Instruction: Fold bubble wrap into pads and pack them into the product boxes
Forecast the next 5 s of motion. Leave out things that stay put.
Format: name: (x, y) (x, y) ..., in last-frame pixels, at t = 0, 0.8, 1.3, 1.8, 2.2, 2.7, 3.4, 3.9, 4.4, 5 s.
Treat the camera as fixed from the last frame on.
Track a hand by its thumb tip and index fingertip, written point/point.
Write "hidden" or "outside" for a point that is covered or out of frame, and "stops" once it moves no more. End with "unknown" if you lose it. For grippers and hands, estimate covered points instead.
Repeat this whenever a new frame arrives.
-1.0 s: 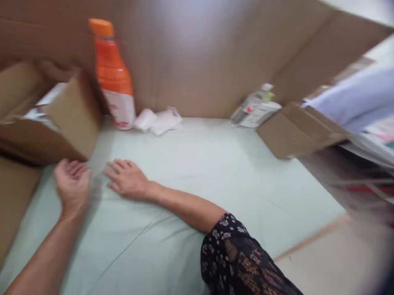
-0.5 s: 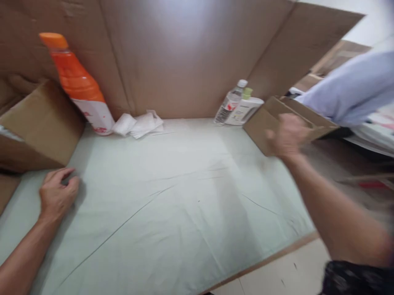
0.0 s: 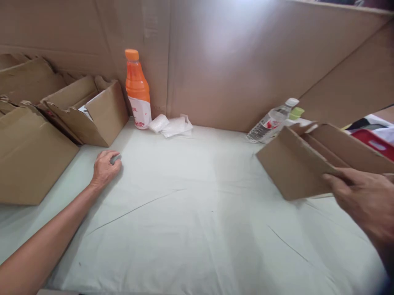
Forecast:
open cardboard box with snack packets: (320, 161) (165, 174) (159, 147) (156, 149) (154, 150) (158, 137) (159, 127) stops
bubble wrap strip: (159, 124) (159, 124) (159, 124) (166, 102) (213, 171) (213, 171) (213, 171) (213, 171) (197, 189) (151, 234)
left hand: (117, 160)/(118, 155) (128, 205)/(132, 187) (132, 176)/(133, 169) unknown
right hand: (322, 173)/(316, 179) (204, 195)/(195, 185) unknown

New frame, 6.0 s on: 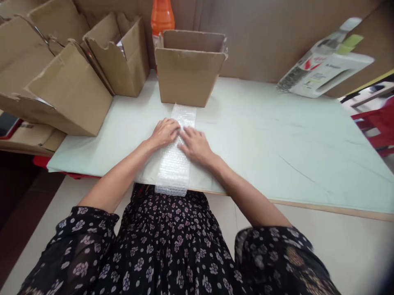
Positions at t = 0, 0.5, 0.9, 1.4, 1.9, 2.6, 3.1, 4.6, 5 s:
open cardboard box with snack packets: (190, 70) (190, 70) (190, 70) (190, 70) (190, 70) (190, 70) (190, 70) (186, 106) (187, 103)
bubble wrap strip: (177, 152) (176, 152) (178, 135) (180, 132) (178, 132) (179, 135) (179, 141) hidden (177, 118)
left hand: (174, 132)/(181, 130) (173, 135)/(179, 132) (158, 139)/(163, 133) (169, 150)/(172, 135) (172, 153)/(175, 139) (172, 149)/(176, 137) (170, 147)/(170, 134) (164, 111)/(177, 110) (164, 111)/(174, 105)
right hand: (178, 150)/(177, 137) (198, 192)/(185, 183) (191, 156)/(187, 155) (190, 163)/(188, 150) (191, 154)/(187, 148) (189, 157)/(185, 150) (185, 156)/(183, 148) unknown

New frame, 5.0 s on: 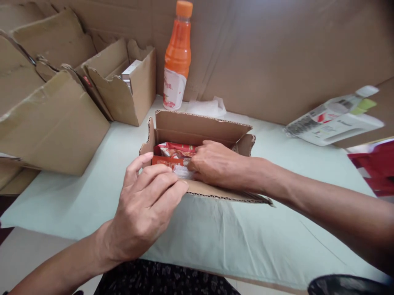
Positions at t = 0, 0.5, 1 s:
bubble wrap strip: (183, 171) (197, 170) (197, 170)
left hand: (172, 187)/(186, 186) (149, 189)/(143, 170) (162, 222)/(148, 194)
right hand: (195, 169)/(200, 175) (227, 192)/(231, 185) (211, 171)/(211, 166)

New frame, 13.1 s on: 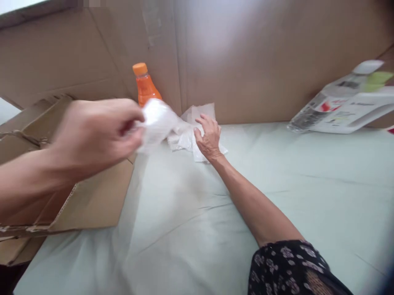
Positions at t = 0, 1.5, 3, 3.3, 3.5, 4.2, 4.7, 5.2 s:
open cardboard box with snack packets: (92, 188) (92, 188) (205, 168) (208, 174) (208, 170) (194, 172) (195, 148) (189, 146)
bubble wrap strip: hidden (189, 124) (189, 124) (189, 124) (207, 118) (286, 187) stops
right hand: (195, 130)/(193, 122) (178, 172)/(173, 163) unknown

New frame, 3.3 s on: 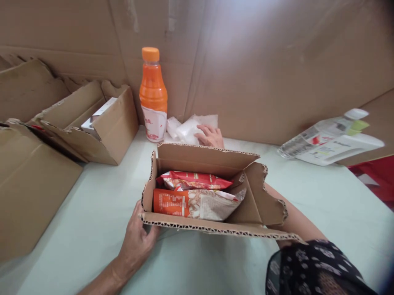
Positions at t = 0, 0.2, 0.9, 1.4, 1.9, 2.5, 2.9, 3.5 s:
open cardboard box with snack packets: (206, 191) (209, 188) (195, 191) (199, 161) (194, 159) stops
bubble wrap strip: (190, 130) (211, 127) (280, 215) (280, 215) (279, 215) outside outside (159, 293)
left hand: (157, 217)/(155, 207) (156, 217)/(156, 205) (157, 220)/(152, 202) (166, 184)/(163, 172) (159, 207)/(146, 181) outside/(240, 270) outside outside
right hand: (196, 135)/(196, 134) (228, 128)/(226, 127) (247, 235)/(244, 210) (215, 187)/(216, 178) (247, 203)/(252, 187) unknown

